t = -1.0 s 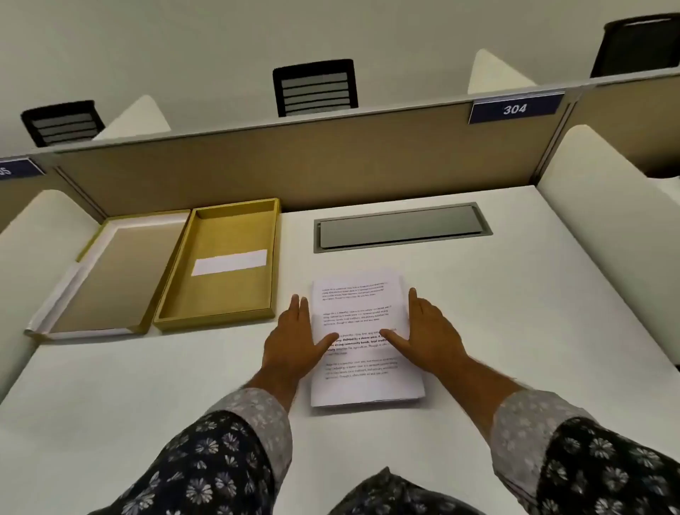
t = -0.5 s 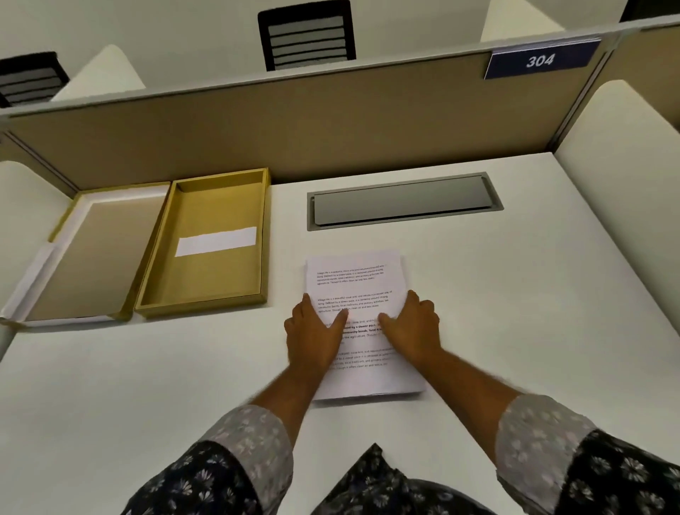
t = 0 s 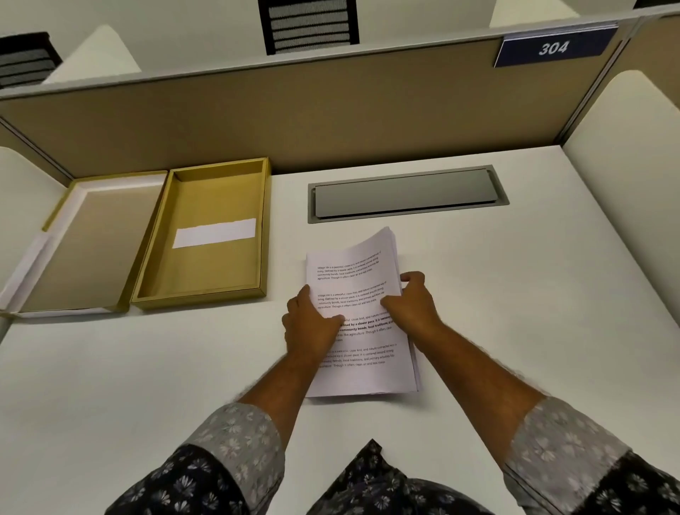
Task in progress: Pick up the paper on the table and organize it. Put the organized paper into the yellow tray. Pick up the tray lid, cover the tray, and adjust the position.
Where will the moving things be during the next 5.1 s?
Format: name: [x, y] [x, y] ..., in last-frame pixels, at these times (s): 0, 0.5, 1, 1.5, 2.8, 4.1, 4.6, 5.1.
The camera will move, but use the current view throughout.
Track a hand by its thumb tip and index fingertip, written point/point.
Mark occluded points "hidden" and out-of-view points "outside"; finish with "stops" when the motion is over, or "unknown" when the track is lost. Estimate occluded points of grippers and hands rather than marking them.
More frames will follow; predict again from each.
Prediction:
stack of printed paper: [359, 316] [353, 315] [356, 347] [363, 319] [198, 234] [159, 235] hidden hidden
yellow tray lid with white panel: [89, 246] [89, 246] [89, 246] [89, 246] [89, 246] [113, 206] [200, 226] [218, 233]
left hand: [344, 317]/[308, 289] [319, 321]/[314, 297] [318, 361]/[315, 336] [324, 375]/[322, 352] [177, 264]/[173, 249] [116, 300]/[81, 279] [143, 302]/[140, 281] [140, 280]/[137, 264]
right hand: [384, 300]/[401, 281] [397, 309]/[394, 281] [411, 367]/[411, 333] [408, 377]/[399, 346] [231, 266]/[243, 241] [189, 257]/[199, 256] [217, 265]/[238, 262] [248, 273]/[263, 266]

